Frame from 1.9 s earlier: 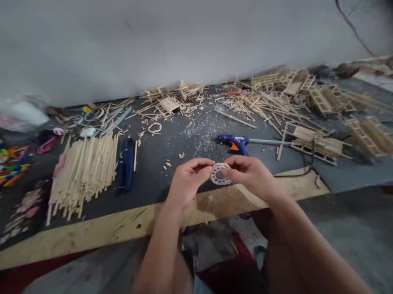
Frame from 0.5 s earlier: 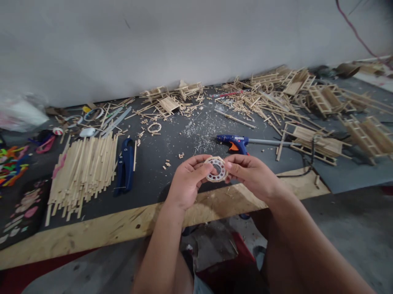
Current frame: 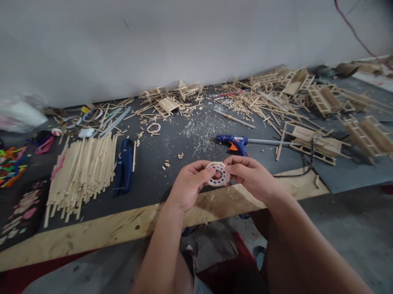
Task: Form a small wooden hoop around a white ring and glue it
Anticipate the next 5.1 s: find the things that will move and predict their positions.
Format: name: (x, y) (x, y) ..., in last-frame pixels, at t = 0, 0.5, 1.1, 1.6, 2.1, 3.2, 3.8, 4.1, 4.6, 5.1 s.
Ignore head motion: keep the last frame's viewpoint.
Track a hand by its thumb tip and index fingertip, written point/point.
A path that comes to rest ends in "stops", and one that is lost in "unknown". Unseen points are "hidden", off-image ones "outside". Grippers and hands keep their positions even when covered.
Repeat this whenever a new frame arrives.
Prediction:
white perforated ring: (217, 174) (215, 176) (215, 179) (217, 158) (217, 159) (216, 169) (218, 174) stops
small wooden hoop: (217, 173) (215, 174) (216, 178) (218, 157) (217, 157) (216, 166) (218, 172) stops
left hand: (216, 170)/(219, 168) (219, 171)/(218, 169) (220, 172)/(220, 173) (217, 169)/(214, 164) (214, 169)/(212, 165) (207, 171)/(208, 169) (208, 183)/(211, 180) (207, 183)/(210, 182) (208, 180)/(210, 179) (207, 178)/(210, 177)
right hand: (225, 169)/(224, 171) (223, 173)/(222, 175) (224, 176)/(222, 180) (226, 158)/(224, 160) (214, 166)/(212, 167) (212, 173)/(211, 173) (211, 183)/(209, 179) (210, 184)/(208, 180) (210, 182)/(209, 178) (211, 177)/(208, 177)

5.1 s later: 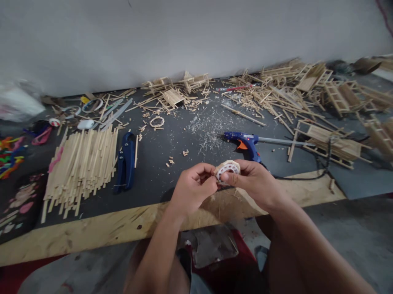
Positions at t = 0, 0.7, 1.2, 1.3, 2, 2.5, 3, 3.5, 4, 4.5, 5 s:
white perforated ring: (228, 173) (216, 171) (220, 173) (221, 174) (226, 179) (228, 180) (228, 181) (227, 179) (228, 183) (227, 175) (227, 174)
small wooden hoop: (228, 170) (217, 168) (220, 171) (222, 172) (227, 175) (229, 176) (228, 179) (227, 178) (228, 180) (227, 173) (227, 172)
left hand: (216, 178)/(220, 178) (214, 167)/(214, 161) (218, 166)/(219, 162) (218, 166)/(221, 163) (217, 172)/(221, 173) (217, 182)/(221, 183) (217, 184)/(222, 186) (217, 180)/(220, 180) (217, 184)/(221, 184) (217, 179)/(219, 177) (217, 177)/(220, 176)
right hand: (222, 178)/(219, 178) (224, 172)/(222, 170) (228, 170)/(226, 171) (227, 168)/(225, 169) (222, 181)/(226, 181) (223, 183)/(229, 183) (222, 187)/(230, 185) (232, 176)/(230, 177) (233, 177)/(231, 179) (225, 183)/(221, 175) (223, 179)/(221, 173)

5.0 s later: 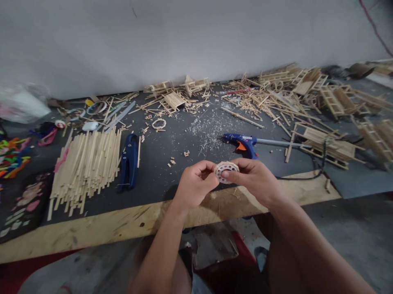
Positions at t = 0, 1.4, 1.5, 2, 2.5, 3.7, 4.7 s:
white perforated ring: (226, 173) (221, 161) (221, 161) (217, 161) (214, 163) (217, 164) (215, 167)
small wooden hoop: (227, 171) (223, 161) (223, 161) (220, 160) (216, 161) (219, 164) (217, 165)
left hand: (217, 176)/(220, 175) (222, 172)/(222, 154) (223, 173)/(221, 154) (221, 168)/(215, 157) (218, 168)/(213, 159) (222, 174)/(218, 156) (216, 175)/(219, 161)
right hand: (223, 177)/(220, 172) (230, 156)/(227, 161) (230, 156)/(226, 160) (223, 174)/(216, 160) (222, 171)/(216, 162) (227, 167)/(224, 159) (221, 172)/(221, 160)

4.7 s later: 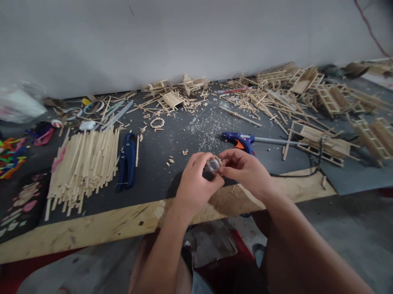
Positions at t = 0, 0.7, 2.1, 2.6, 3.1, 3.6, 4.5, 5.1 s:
right hand: (220, 170)/(219, 158) (222, 167)/(221, 160) (222, 170)/(220, 159) (223, 165)/(220, 169) (222, 164)/(221, 169) (222, 161)/(220, 166) (221, 164)/(220, 170) (221, 164)/(220, 169)

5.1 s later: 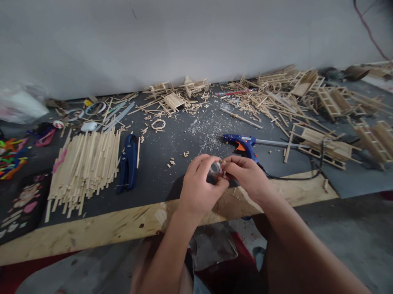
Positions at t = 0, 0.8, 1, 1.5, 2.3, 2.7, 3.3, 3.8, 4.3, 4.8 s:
white perforated ring: (216, 168) (213, 166) (213, 167) (214, 168) (215, 170) (214, 170) (223, 176) (225, 179) (222, 174) (221, 172)
small wooden hoop: (218, 167) (215, 164) (216, 166) (216, 166) (217, 168) (217, 167) (223, 173) (225, 177) (223, 173) (222, 170)
left hand: (215, 177)/(221, 161) (209, 165)/(208, 157) (209, 166)/(210, 159) (209, 168)/(211, 162) (209, 171)/(212, 166) (208, 170)/(211, 165) (214, 173)/(217, 169) (218, 177)/(219, 174) (216, 172)/(218, 168) (215, 169)/(219, 166)
right hand: (223, 166)/(222, 172) (219, 171)/(215, 165) (219, 174)/(216, 166) (220, 174)/(216, 165) (219, 177)/(216, 167) (221, 173)/(218, 163) (221, 163)/(218, 168) (222, 165)/(222, 170) (221, 161)/(220, 167) (220, 158)/(218, 164)

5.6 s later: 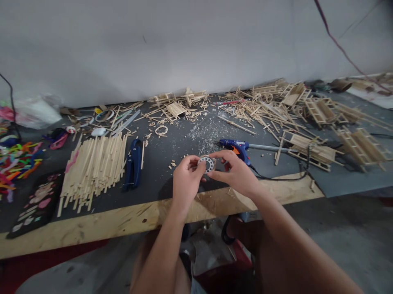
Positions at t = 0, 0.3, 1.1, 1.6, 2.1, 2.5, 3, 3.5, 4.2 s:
white perforated ring: (207, 164) (212, 166) (216, 168) (219, 170) (219, 169) (221, 167) (227, 161) (225, 158) (217, 153)
small wooden hoop: (208, 163) (214, 165) (213, 168) (216, 170) (215, 170) (216, 169) (212, 165) (209, 166) (210, 167)
left hand: (205, 162)/(203, 162) (209, 163)/(208, 161) (218, 175)/(216, 156) (212, 167)/(212, 158) (210, 165)/(213, 162) (211, 163)/(212, 162) (207, 161)/(205, 157) (206, 160)/(203, 158) (210, 165)/(207, 158)
right hand: (209, 174)/(209, 157) (210, 174)/(209, 161) (220, 170)/(210, 163) (222, 165)/(213, 161) (221, 165)/(213, 162) (223, 163)/(214, 160) (230, 157)/(221, 155) (229, 157)/(226, 150) (221, 155)/(220, 147)

